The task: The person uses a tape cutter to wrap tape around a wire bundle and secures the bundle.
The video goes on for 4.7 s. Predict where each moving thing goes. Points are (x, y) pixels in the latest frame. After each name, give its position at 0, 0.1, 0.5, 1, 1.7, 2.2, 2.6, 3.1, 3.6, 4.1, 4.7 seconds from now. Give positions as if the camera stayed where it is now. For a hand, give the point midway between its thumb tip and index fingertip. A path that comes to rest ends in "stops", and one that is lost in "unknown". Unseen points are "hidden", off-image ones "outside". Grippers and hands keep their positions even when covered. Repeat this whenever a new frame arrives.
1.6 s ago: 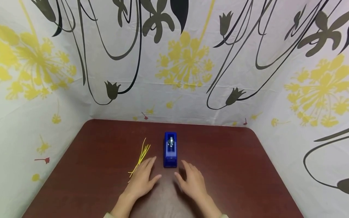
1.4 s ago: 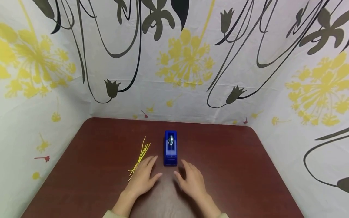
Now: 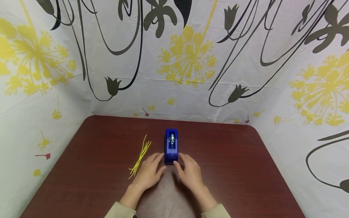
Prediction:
right hand: (179, 158) (179, 157) (179, 156) (179, 156) (178, 155) (177, 155) (176, 155) (176, 154) (177, 152) stops

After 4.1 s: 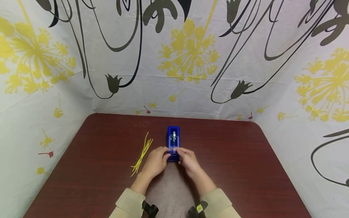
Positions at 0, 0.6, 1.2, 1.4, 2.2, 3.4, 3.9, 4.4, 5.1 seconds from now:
right hand: (178, 148) (178, 148) (178, 149) (178, 149) (176, 153) (177, 157) (176, 158) stops

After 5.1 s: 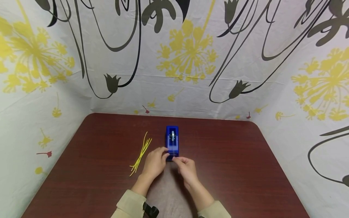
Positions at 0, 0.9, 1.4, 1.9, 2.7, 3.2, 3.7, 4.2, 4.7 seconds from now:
right hand: (176, 160) (176, 161) (176, 163) (176, 163) (176, 165) (176, 166) (175, 167) stops

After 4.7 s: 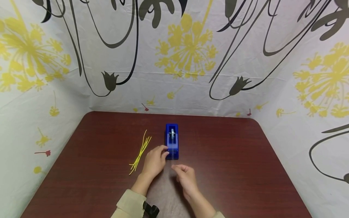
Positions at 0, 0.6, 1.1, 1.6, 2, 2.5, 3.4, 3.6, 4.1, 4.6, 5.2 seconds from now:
right hand: (174, 167) (175, 169) (175, 169) (176, 170) (175, 171) (175, 171) (175, 173) (175, 174) (175, 176) stops

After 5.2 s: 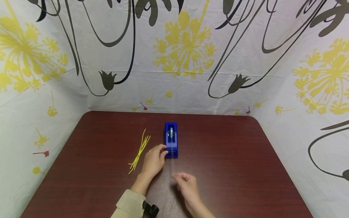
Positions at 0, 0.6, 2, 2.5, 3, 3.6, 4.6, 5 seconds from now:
left hand: (170, 149) (170, 149) (158, 148) (153, 151) (152, 152) (144, 152) (142, 157) (141, 157)

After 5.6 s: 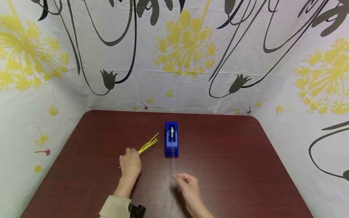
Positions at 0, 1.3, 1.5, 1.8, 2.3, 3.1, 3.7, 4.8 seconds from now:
yellow wire bundle: (139, 153) (138, 152) (138, 152) (137, 152) (137, 152) (137, 154) (138, 158) (138, 161)
left hand: (141, 155) (141, 154) (140, 154) (140, 154) (139, 154) (138, 156) (139, 160) (140, 165)

